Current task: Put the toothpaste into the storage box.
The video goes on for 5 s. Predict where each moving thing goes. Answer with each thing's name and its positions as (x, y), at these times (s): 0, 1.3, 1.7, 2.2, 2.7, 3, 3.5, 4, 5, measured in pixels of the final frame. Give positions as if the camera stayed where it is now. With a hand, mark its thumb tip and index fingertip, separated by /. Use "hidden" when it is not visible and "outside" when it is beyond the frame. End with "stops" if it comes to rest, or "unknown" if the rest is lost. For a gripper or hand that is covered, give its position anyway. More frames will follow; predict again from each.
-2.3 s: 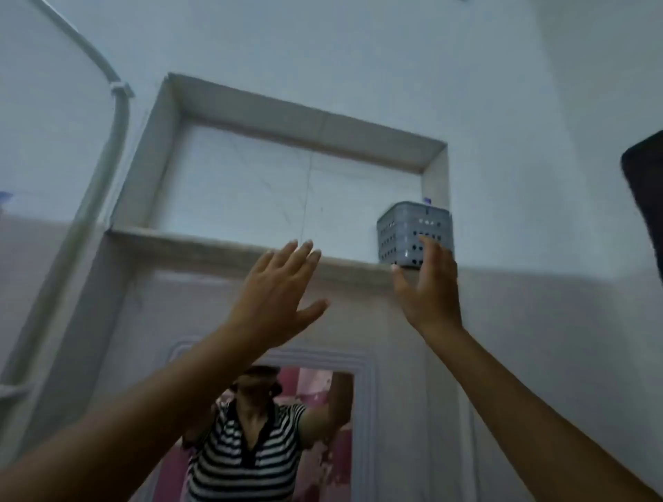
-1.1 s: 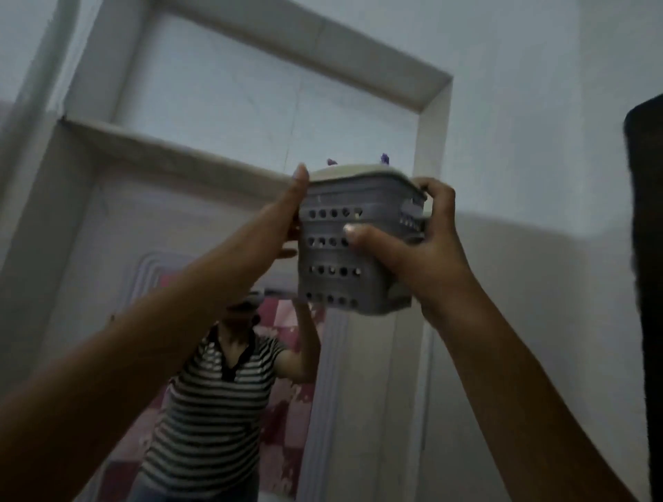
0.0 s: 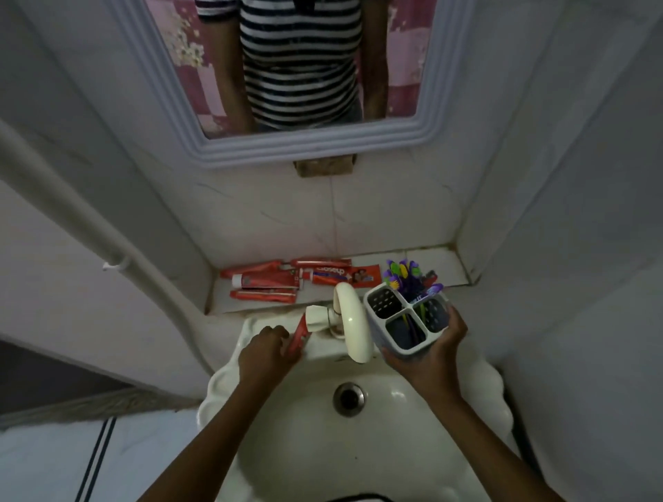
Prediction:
red toothpaste tube with white cap: (266, 281) (285, 238) (375, 266) (377, 305) stops
red cartoon toothpaste tube: (342, 275) (342, 275) (345, 274) (350, 273) (353, 278) (357, 204) (426, 316) stops
slim red toothpaste tube: (322, 263) (322, 263) (322, 263) (322, 263) (322, 263) (322, 263) (322, 263) (339, 261) (459, 286)
slim red toothpaste tube: (298, 337) (296, 351) stops
left hand: (304, 347)/(290, 345) (278, 251)/(273, 241) (374, 284)/(383, 257) (333, 267)/(337, 260) (342, 285)/(343, 260) (378, 227)/(363, 211) (409, 279)/(412, 271) (323, 266)/(323, 260) (424, 271)/(427, 249)

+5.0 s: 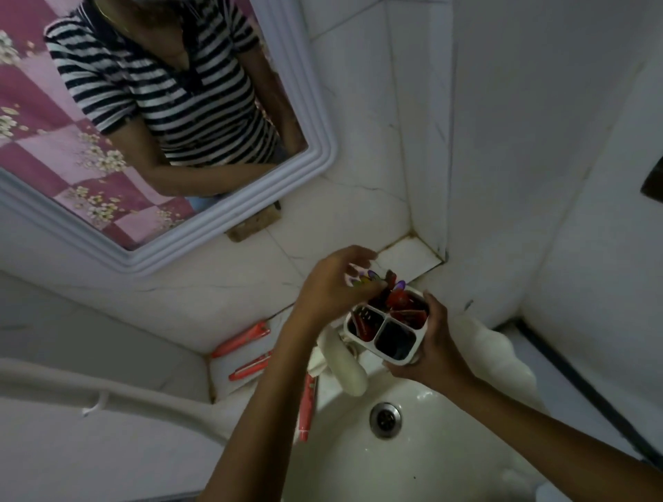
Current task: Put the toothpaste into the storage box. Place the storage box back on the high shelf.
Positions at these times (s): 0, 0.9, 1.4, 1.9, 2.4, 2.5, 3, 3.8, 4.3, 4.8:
gray perforated storage box: (387, 324) (387, 325) (387, 324) (387, 324) (391, 326) (389, 324) (387, 326) (395, 324) (380, 292) hidden
red toothpaste tube with white cap: (362, 325) (363, 324) (363, 324) (364, 323) (368, 324) (368, 324) (365, 323) (354, 291) (345, 266) hidden
red cartoon toothpaste tube: (410, 315) (410, 314) (410, 315) (410, 315) (410, 315) (410, 314) (410, 315) (412, 312) (400, 239) hidden
slim red toothpaste tube: (397, 297) (391, 302) (391, 301) (389, 300) (391, 304) (392, 303) (389, 306) (396, 306) (380, 258) hidden
slim red toothpaste tube: (252, 366) (304, 289) (393, 341) (392, 340) (393, 342) (393, 343) (392, 344) (389, 313) (386, 286) hidden
slim red toothpaste tube: (240, 340) (240, 340) (240, 340) (252, 320) (364, 340) (391, 344) (390, 351) (389, 332) (388, 311) hidden
slim red toothpaste tube: (307, 407) (307, 407) (307, 407) (307, 407) (307, 407) (307, 407) (302, 400) (382, 332) (385, 282) hidden
left hand: (382, 281)/(377, 258) (307, 291)/(301, 280) (284, 298)/(281, 294) (266, 318)/(264, 323) (378, 316)/(371, 306) (361, 306)/(352, 298) (311, 385)/(301, 378) (390, 327)/(383, 307) (341, 282)/(328, 268) unknown
right hand: (381, 368)/(413, 293) (382, 366)/(415, 289) (383, 367)/(413, 289) (382, 366)/(416, 289) (386, 362)/(405, 305) (386, 367)/(409, 298) (382, 368)/(411, 289) (387, 361)/(406, 298) (366, 323)/(406, 236) unknown

